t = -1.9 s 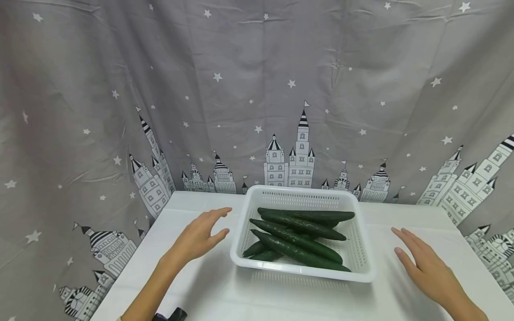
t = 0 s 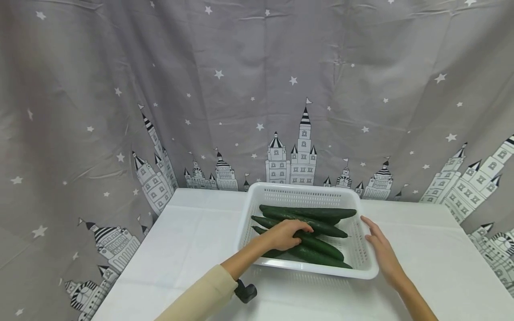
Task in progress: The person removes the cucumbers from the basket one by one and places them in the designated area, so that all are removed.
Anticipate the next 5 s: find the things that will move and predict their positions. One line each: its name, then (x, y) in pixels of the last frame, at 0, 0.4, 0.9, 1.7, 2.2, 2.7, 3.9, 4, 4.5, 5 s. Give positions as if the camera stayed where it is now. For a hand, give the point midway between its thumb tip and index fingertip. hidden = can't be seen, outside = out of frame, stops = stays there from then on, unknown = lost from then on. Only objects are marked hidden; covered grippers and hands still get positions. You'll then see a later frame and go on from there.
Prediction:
dark green cucumber: (299, 236) (298, 235) (298, 236) (290, 221) (264, 209) (244, 203) (208, 227) (208, 229) (210, 234) (211, 235)
left hand: (297, 234) (295, 235) (295, 237) (289, 220) (265, 207) (241, 200) (206, 211) (206, 214) (208, 219) (209, 222)

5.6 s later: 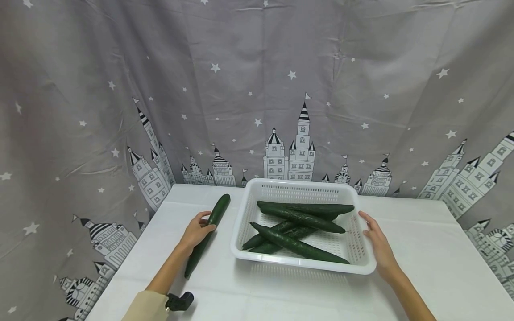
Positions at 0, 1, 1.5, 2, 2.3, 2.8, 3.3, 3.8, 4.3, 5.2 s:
dark green cucumber: (298, 247) (298, 247) (298, 247) (298, 247) (297, 247) (297, 247) (294, 237) (276, 224) (247, 211) (198, 212)
left hand: (204, 218) (256, 218) (290, 236) (300, 244) (298, 249) (295, 250) (294, 241) (276, 223) (245, 208) (197, 201)

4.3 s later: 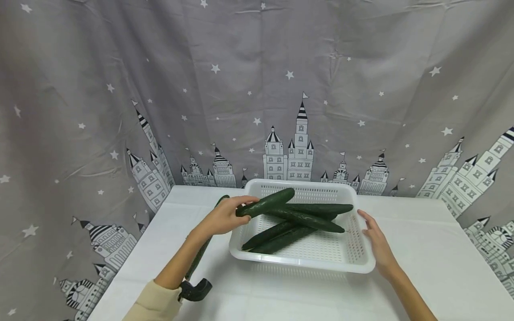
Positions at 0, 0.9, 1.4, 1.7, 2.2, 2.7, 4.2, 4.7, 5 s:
dark green cucumber: (247, 211) (198, 213) (191, 223) (191, 226) (194, 227) stops
left hand: (244, 209) (197, 202) (189, 208) (190, 211) (193, 213) (195, 215) (204, 199) (241, 191) (262, 191)

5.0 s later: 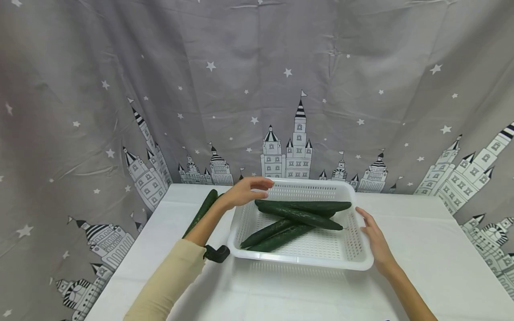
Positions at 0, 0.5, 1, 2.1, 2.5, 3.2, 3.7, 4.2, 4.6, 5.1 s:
dark green cucumber: (300, 216) (300, 216) (300, 216) (294, 206) (287, 199) (246, 193) (203, 200) (185, 210) (177, 217) (177, 222)
left hand: (261, 189) (285, 201) (289, 213) (282, 205) (277, 198) (240, 191) (200, 194) (182, 201) (175, 208) (175, 212)

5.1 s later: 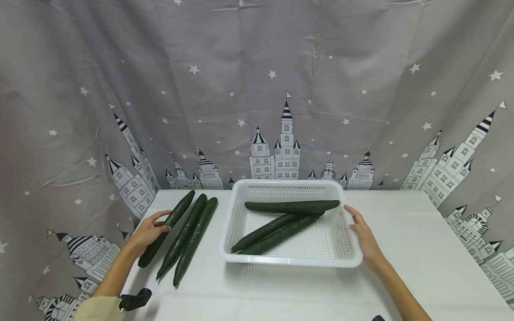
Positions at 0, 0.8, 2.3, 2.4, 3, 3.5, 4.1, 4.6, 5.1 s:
left hand: (162, 219) (165, 223) (179, 200) (187, 196) (245, 186) (279, 196) (288, 203) (288, 205) (287, 196)

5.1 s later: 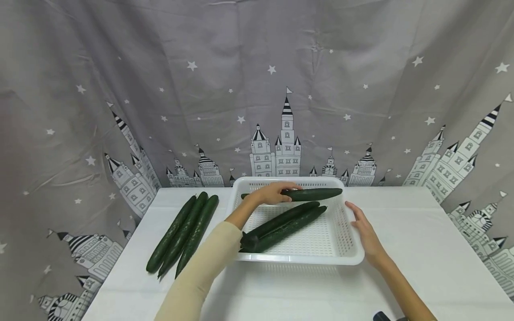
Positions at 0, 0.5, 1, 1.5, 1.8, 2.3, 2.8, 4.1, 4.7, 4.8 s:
dark green cucumber: (292, 194) (288, 183) (265, 177) (225, 181) (200, 188) (169, 203) (162, 218) (163, 229) stops
left hand: (287, 194) (283, 180) (261, 173) (223, 175) (200, 178) (170, 190) (161, 206) (161, 216) stops

